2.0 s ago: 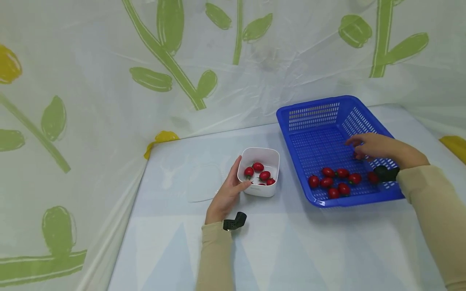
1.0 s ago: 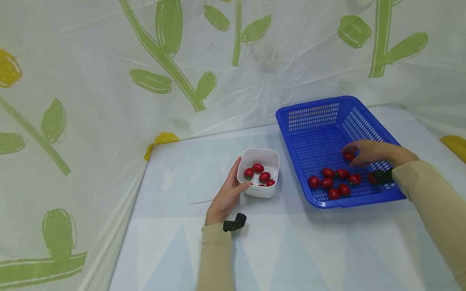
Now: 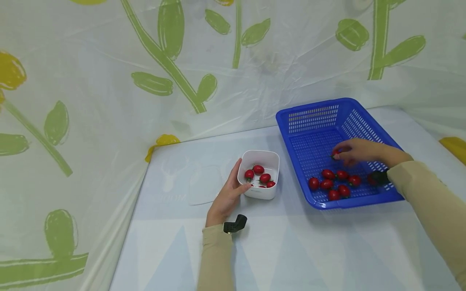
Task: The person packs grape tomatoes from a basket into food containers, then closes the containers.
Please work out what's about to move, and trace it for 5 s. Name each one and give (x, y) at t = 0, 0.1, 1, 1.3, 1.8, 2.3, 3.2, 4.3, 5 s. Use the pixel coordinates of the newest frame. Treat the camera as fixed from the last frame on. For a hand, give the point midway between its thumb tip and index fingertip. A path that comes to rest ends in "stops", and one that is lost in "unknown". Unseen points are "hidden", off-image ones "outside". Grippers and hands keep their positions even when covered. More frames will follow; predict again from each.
red grape tomato: (337, 152) (335, 152) (325, 145) (321, 143) (311, 142) (300, 146) (282, 147) (262, 162) (256, 172)
right hand: (334, 157) (332, 157) (321, 149) (319, 145) (308, 144) (298, 147) (281, 147) (260, 162) (252, 172)

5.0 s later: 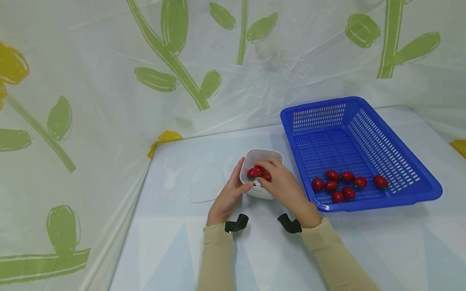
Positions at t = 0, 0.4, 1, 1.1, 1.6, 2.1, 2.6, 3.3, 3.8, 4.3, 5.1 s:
red grape tomato: (258, 171) (257, 172) (259, 177) (259, 177) (258, 177) stops
right hand: (255, 172) (254, 171) (254, 171) (254, 171) (253, 170) (248, 172) (256, 188) (298, 184) (322, 173) (333, 171) (330, 176)

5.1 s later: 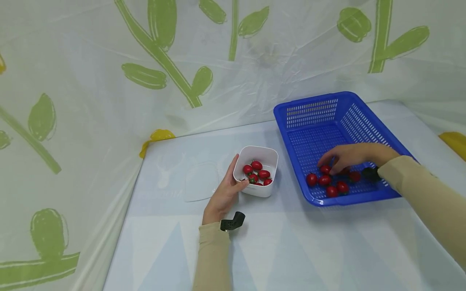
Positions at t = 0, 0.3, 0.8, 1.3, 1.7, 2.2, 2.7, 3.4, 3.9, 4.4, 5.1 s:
red grape tomato: (325, 169) (325, 170) (323, 162) (310, 151) (302, 147) (297, 140) (283, 140) (276, 148) (264, 159) (266, 163) hidden
right hand: (324, 171) (323, 174) (321, 166) (308, 155) (300, 149) (292, 139) (280, 139) (273, 147) (261, 160) (261, 163) (254, 162)

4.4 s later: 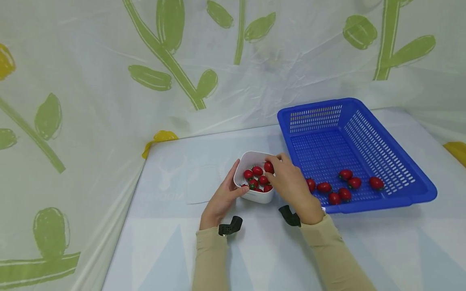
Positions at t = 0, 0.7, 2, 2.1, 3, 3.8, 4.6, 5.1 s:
red grape tomato: (311, 185) (311, 185) (311, 185) (311, 185) (311, 185) (311, 185) (312, 181) (310, 176)
right hand: (264, 167) (258, 166) (280, 159) (282, 160) (311, 180) (309, 180) (307, 185) (305, 179)

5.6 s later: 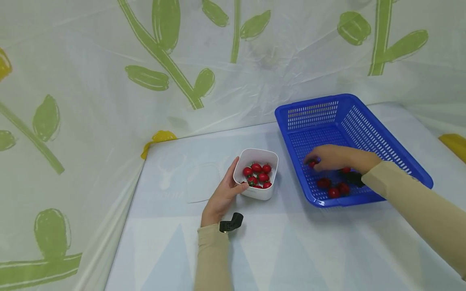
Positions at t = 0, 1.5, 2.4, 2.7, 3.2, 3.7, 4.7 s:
red grape tomato: (314, 162) (314, 137) (304, 135) (302, 134) (290, 136) (274, 137) (247, 160)
right hand: (309, 168) (310, 139) (300, 135) (299, 133) (289, 134) (273, 136) (243, 161)

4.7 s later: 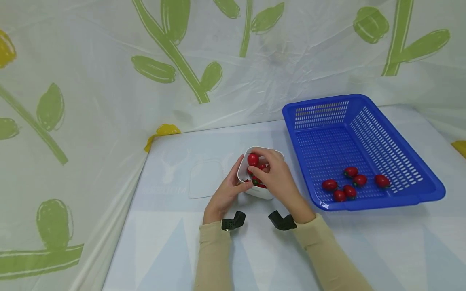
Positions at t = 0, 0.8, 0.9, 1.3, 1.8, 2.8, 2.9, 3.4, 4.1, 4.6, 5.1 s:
red grape tomato: (253, 159) (250, 168) (251, 168) (251, 171) (248, 175) stops
right hand: (249, 159) (247, 170) (247, 170) (248, 170) (247, 167) (263, 165) (265, 167) (285, 171) (326, 168) (344, 164) (346, 167)

